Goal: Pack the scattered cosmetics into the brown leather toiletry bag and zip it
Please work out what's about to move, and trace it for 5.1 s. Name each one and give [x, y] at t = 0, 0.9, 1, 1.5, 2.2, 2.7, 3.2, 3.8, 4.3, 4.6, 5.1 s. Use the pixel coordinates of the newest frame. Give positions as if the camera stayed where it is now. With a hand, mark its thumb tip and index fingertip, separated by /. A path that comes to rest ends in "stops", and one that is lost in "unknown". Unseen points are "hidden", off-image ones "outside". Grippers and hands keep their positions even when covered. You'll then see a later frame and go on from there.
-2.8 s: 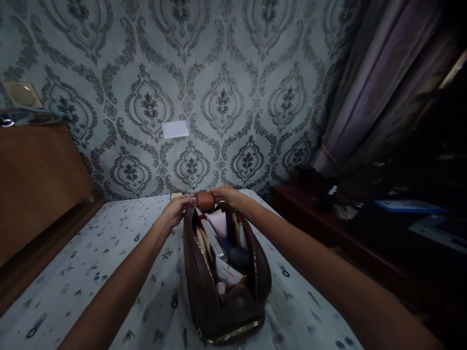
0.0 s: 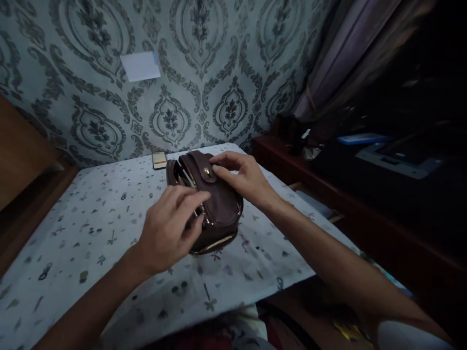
left hand: [200, 213]/[208, 198] [202, 194]/[207, 190] [203, 195]/[209, 191] [207, 219]/[222, 215] [207, 235]/[222, 225] [181, 185]/[175, 161] [186, 183]/[183, 163] [168, 154]/[176, 164] unknown
right hand: [211, 168]/[208, 165] [227, 223]/[217, 213] [226, 223]/[217, 215] [223, 225]/[224, 224] [236, 215]/[226, 224] [226, 216]/[222, 220] [222, 217]/[221, 221] [221, 218]/[226, 223] stops

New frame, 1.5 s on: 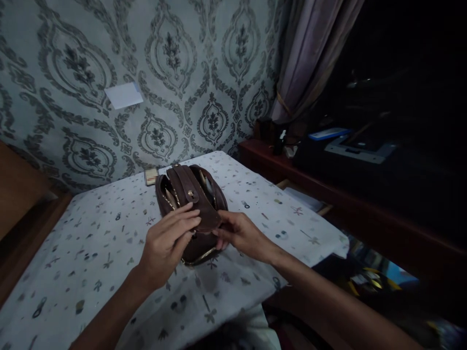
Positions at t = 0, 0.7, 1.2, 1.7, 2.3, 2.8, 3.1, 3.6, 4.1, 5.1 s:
brown leather toiletry bag: [193, 211] [193, 210] [193, 214] [192, 214] [197, 215] [193, 213] [194, 213] [195, 212] [194, 210] [197, 222]
left hand: [190, 227]/[202, 222] [194, 243]/[207, 231] [168, 199]/[159, 177] [172, 196]/[169, 178] [156, 170]/[166, 178] unknown
right hand: [208, 231]/[211, 231] [216, 220]/[212, 230] [209, 223]/[209, 227] [206, 224]/[208, 228] [205, 225]/[213, 229] [208, 223]/[215, 230] [208, 224]/[215, 230] [208, 226]/[215, 229] [213, 229]/[211, 226] [215, 237]/[212, 233]

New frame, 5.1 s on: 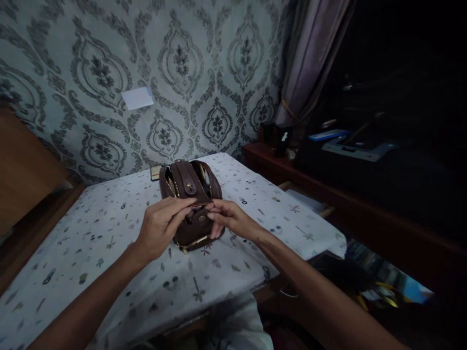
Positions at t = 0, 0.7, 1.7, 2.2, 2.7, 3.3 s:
left hand: [189, 208]/[198, 202] [192, 218]/[205, 210] [192, 224]/[203, 218] [191, 227]/[200, 218] [190, 228]/[202, 217] [174, 217]/[167, 191]
right hand: [206, 214]/[205, 215] [202, 214]/[203, 213] [200, 216]/[193, 205] [202, 217]/[195, 208] [202, 214]/[197, 208] [207, 203]/[207, 201]

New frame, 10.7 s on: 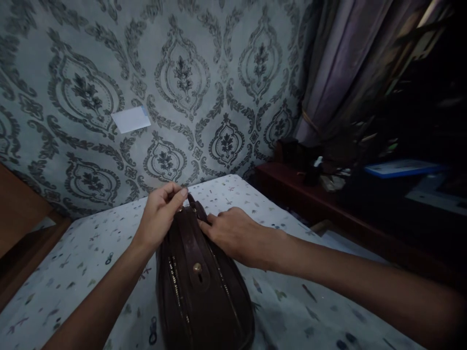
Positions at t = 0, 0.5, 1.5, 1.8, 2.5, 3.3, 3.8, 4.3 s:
brown leather toiletry bag: [202, 277] [205, 280] [209, 293] [209, 295] [205, 295] [204, 295] [206, 292] [207, 293]
left hand: [191, 187]/[183, 200] [189, 195]/[183, 208] [198, 205]/[185, 217] [207, 212]/[194, 223] [200, 208]/[188, 220] [194, 219]/[184, 219] [198, 237]/[192, 244] [202, 269]/[196, 280]
right hand: [217, 233]/[203, 227] [221, 242]/[202, 223] [222, 234]/[204, 223] [218, 235]/[207, 230] [216, 234]/[210, 237] [198, 200]/[191, 206] [177, 207]/[188, 213] [177, 212]/[183, 213]

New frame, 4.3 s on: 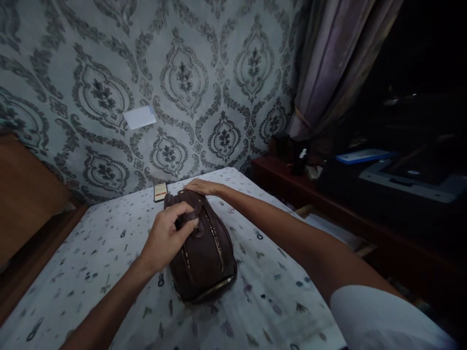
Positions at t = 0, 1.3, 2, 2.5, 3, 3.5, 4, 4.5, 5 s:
brown leather toiletry bag: [202, 245] [197, 245] [181, 255] [191, 245] [194, 244] stops
left hand: [197, 218]/[193, 226] [186, 184]/[183, 182] unknown
right hand: [180, 193]/[185, 195] [182, 232]/[190, 232] [180, 242]/[191, 248] [186, 250]/[194, 258] [200, 273]/[201, 280] [196, 295]/[204, 316] [196, 310]/[214, 342] [202, 307]/[211, 322] [208, 309]/[201, 314]

